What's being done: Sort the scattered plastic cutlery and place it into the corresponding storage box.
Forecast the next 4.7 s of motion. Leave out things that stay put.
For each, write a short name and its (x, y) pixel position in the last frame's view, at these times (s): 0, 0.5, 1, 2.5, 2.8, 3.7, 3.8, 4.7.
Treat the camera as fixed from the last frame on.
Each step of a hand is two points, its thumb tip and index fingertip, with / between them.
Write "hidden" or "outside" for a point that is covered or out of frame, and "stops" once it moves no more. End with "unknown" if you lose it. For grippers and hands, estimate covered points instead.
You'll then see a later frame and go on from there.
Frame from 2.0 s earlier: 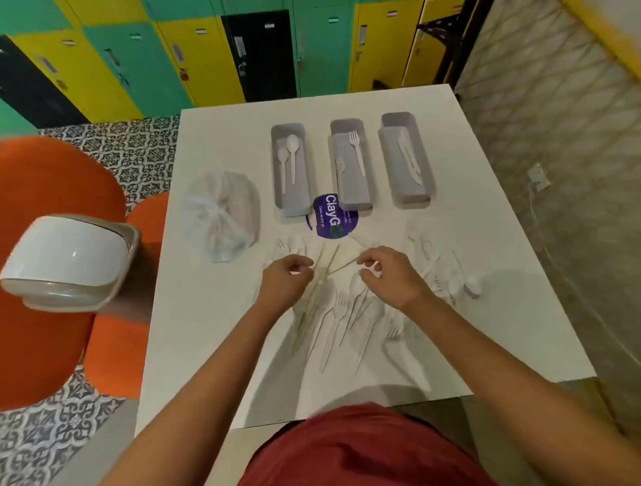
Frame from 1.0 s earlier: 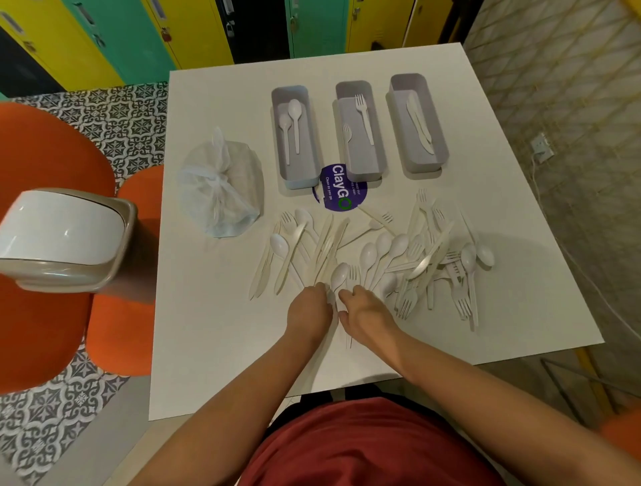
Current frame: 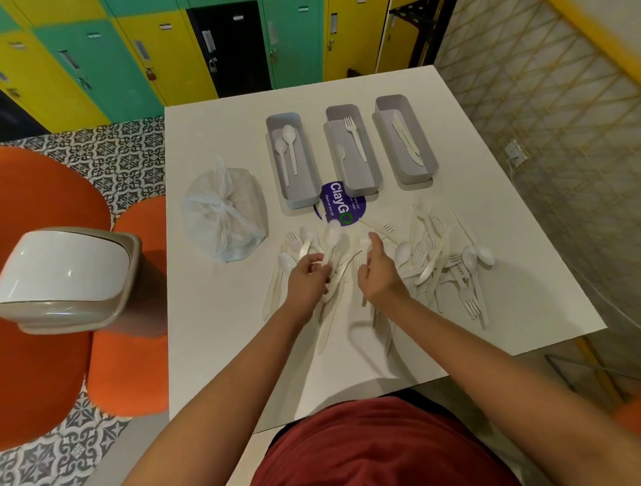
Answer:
white plastic spoon: (330, 248) (308, 195) (293, 155) (294, 169) (294, 169) (294, 169) (294, 169) hidden
white plastic fork: (367, 255) (375, 192) (361, 153) (350, 162) stops
cream plastic knife: hidden hidden hidden (349, 258) (347, 264) (336, 249) (331, 239) (286, 188)
white plastic spoon: hidden hidden hidden (387, 264) (387, 264) (378, 256) (378, 248) (297, 163)
left hand: (328, 265)/(327, 259) (309, 212)/(308, 199) (294, 167)/(285, 162) (337, 282)/(338, 275) (331, 287)/(334, 283) (326, 274)/(328, 271) (323, 265)/(326, 263) (284, 206)/(287, 198)
right hand: (366, 266)/(369, 232) (377, 214)/(375, 191) (365, 169)/(362, 150) (378, 289)/(390, 296) (376, 293)/(385, 302) (387, 275)/(392, 284) (384, 265)/(391, 276) (305, 165)/(311, 172)

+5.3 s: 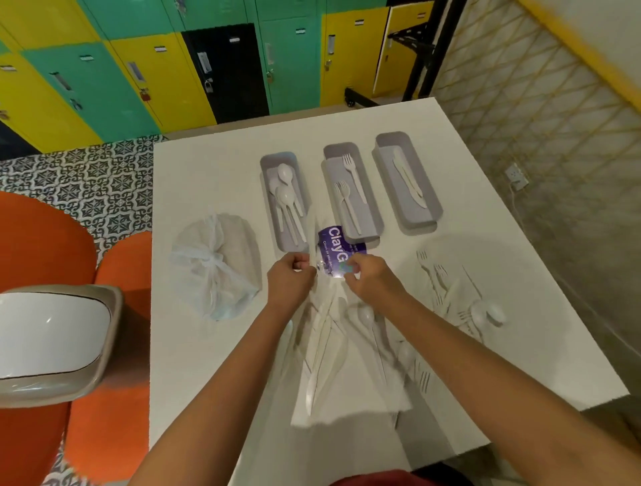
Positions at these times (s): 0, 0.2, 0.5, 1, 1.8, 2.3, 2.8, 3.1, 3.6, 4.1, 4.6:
cream plastic knife: (312, 240) (343, 244) (390, 256) (408, 212) (415, 195) (415, 196) (415, 196) (415, 196) (415, 196) (415, 196) hidden
white plastic spoon: (408, 320) (408, 320) (408, 320) (408, 320) (408, 320) (408, 320) (408, 320) (401, 318) (396, 315) (372, 251) (303, 210)
cream plastic knife: (447, 314) (447, 314) (447, 314) (447, 314) (447, 314) (447, 314) (447, 314) (448, 311) (447, 317) (432, 245) (421, 201)
left hand: (310, 272)/(317, 266) (338, 282)/(348, 278) (388, 284)/(392, 274) (423, 231)/(418, 220) (433, 219)/(431, 213) (407, 300)/(401, 294) (397, 353)/(397, 345) (395, 351)/(391, 346) (390, 344)/(389, 342) (376, 285)/(380, 288) (316, 237)/(315, 232)
right hand: (352, 276)/(352, 268) (387, 292)/(385, 283) (439, 290)/(438, 280) (467, 247)/(465, 229) (455, 241)/(454, 219) (462, 270)/(457, 260) (448, 325)/(460, 329) (443, 338)/(451, 347) (449, 332)/(456, 345) (437, 274)/(438, 284) (432, 211)/(427, 219)

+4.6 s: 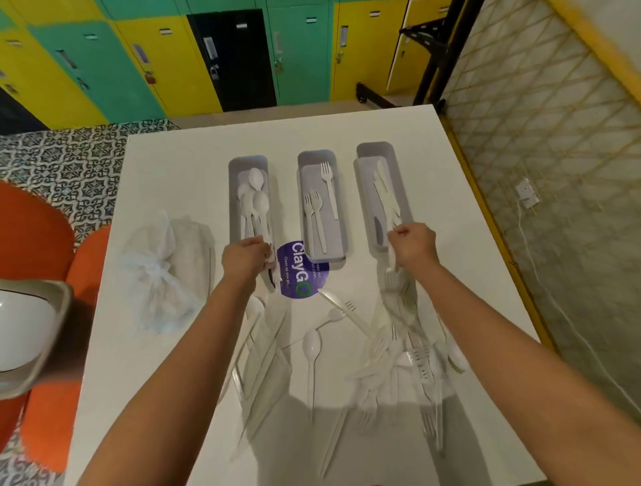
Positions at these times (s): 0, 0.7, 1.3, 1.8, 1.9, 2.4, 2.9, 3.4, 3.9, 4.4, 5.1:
cream plastic knife: (390, 219) (375, 210) (375, 210) (375, 210) (375, 210) (375, 210) (375, 210) (375, 210) hidden hidden hidden
white plastic spoon: (311, 368) (311, 368) (311, 368) (311, 368) (311, 366) (320, 362) (325, 326) (263, 240) (251, 218) stops
cream plastic knife: hidden hidden hidden (399, 343) (399, 342) (397, 341) (382, 287) (398, 231) (384, 204) stops
left hand: (265, 253)/(267, 246) (275, 246)/(271, 238) (308, 354)/(306, 340) (314, 395)/(305, 369) (308, 395)/(303, 371) (297, 394)/(308, 386) (306, 337)/(317, 330) (261, 274)/(255, 254) (248, 237)/(243, 229) (279, 304)/(279, 295) (260, 352)/(264, 353)
right hand: (396, 234)/(389, 242) (378, 241)/(379, 230) (379, 346)/(374, 339) (382, 370)/(395, 375) (381, 367)/(397, 371) (385, 369)/(391, 379) (397, 327)/(389, 323) (410, 260)/(405, 260) (388, 221)/(397, 214) (358, 306)/(357, 303) (362, 333)/(362, 329)

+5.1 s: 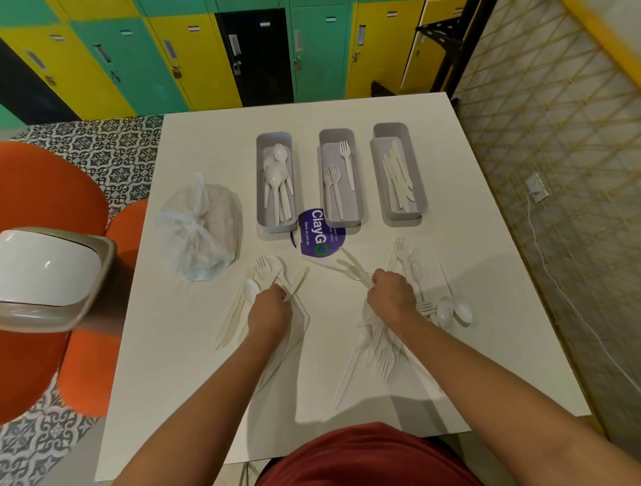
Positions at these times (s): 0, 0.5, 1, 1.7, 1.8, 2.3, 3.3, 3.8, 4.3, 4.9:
cream plastic knife: (295, 285) (315, 270) (357, 219) (396, 161) (396, 159) (397, 176) hidden hidden hidden hidden
cream plastic knife: (357, 267) (360, 252) (413, 204) (409, 166) (405, 172) (405, 172) hidden hidden hidden hidden
cream plastic knife: hidden hidden hidden hidden hidden hidden (269, 288) (271, 277) (297, 235) (318, 199)
white plastic fork: (334, 268) (334, 268) (334, 268) (334, 268) (334, 268) (334, 268) (330, 268) (330, 260) (362, 218) (345, 189)
left hand: (282, 301)/(286, 304) (301, 278)/(303, 278) (355, 247)/(355, 230) (398, 177)/(396, 167) (400, 170)/(395, 163) (361, 211)/(365, 206) (251, 311)/(253, 294) (255, 292)/(257, 284) (291, 250)/(296, 250) (315, 221)/(325, 212)
right hand: (375, 289)/(375, 286) (376, 272)/(369, 276) (419, 236)/(410, 230) (422, 183)/(419, 179) (420, 178)/(423, 171) (391, 232)/(385, 225) (354, 273)/(350, 264) (356, 277)/(347, 275) (372, 241)/(368, 234) (351, 179)/(353, 169)

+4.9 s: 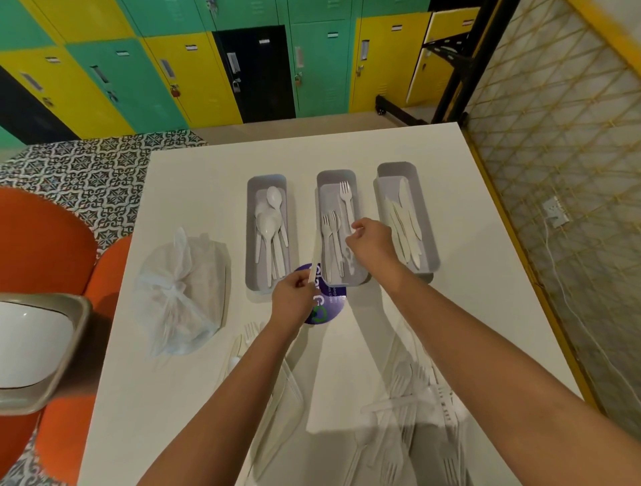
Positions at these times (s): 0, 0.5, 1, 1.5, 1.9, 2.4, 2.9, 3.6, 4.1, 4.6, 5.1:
cream plastic knife: (314, 265) (359, 249) (398, 219) (408, 232) hidden hidden hidden hidden hidden hidden hidden
cream plastic knife: hidden hidden hidden (397, 348) (397, 348) (397, 348) (385, 351) (362, 350) (352, 343) (349, 349) (335, 349)
left hand: (310, 288)/(322, 280) (345, 271)/(354, 255) (402, 241)/(405, 228) (397, 279)/(404, 271) (398, 353)/(390, 336) (386, 374)/(379, 354) (368, 374)/(363, 358) (335, 375)/(337, 372) (336, 376)/(331, 367) (329, 376)/(329, 368) (316, 378)/(318, 370)
right hand: (351, 236)/(354, 222) (417, 249)/(419, 232) (447, 279)/(459, 261) (447, 280)/(458, 261) (438, 314)/(437, 301) (426, 369)/(433, 366) (406, 376)/(419, 358) (397, 387)/(400, 378) (399, 381)/(398, 384) (389, 378)/(397, 358) (388, 373)/(400, 355)

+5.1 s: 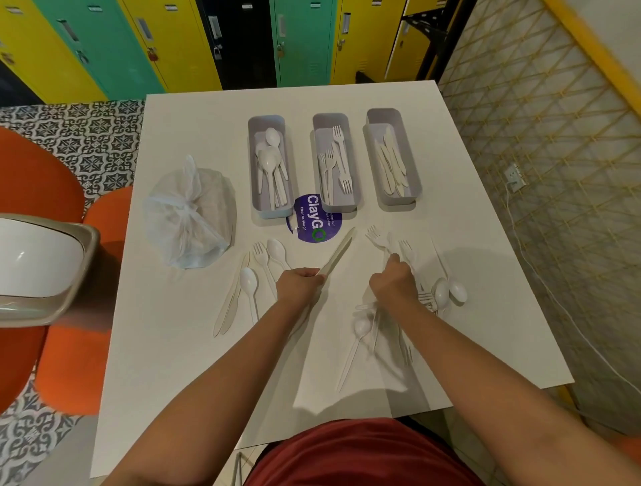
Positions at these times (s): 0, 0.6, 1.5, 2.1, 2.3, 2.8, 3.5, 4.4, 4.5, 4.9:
cream plastic knife: (337, 253) (352, 241) (322, 164) (355, 161) (381, 157) (389, 152) (391, 161) hidden hidden hidden
white plastic fork: (387, 253) (389, 236) (343, 166) (337, 167) (337, 167) (337, 167) (337, 167) (337, 167) (337, 167) hidden
white plastic fork: (379, 241) (379, 241) (379, 241) (379, 241) (379, 241) (379, 241) (379, 235) (369, 213) (370, 206) (340, 187)
white plastic fork: (414, 258) (414, 258) (414, 258) (414, 258) (414, 258) (414, 258) (414, 258) (400, 230) (397, 219) (377, 209)
left hand: (321, 277)/(322, 274) (344, 262)/(340, 260) (323, 192)/(320, 190) (357, 182)/(359, 181) (381, 183)/(383, 183) (403, 163)/(395, 166) (397, 248)/(389, 240) (374, 224)/(380, 211) (374, 213)/(378, 202) (344, 193)/(341, 180)
right hand: (380, 276)/(390, 264) (408, 257)/(403, 251) (352, 174)/(346, 168) (411, 169)/(411, 156) (426, 201)/(437, 187) (424, 208)/(439, 192) (411, 245)/(417, 245) (409, 238)/(395, 226) (404, 226)/(393, 220) (377, 199)/(376, 195)

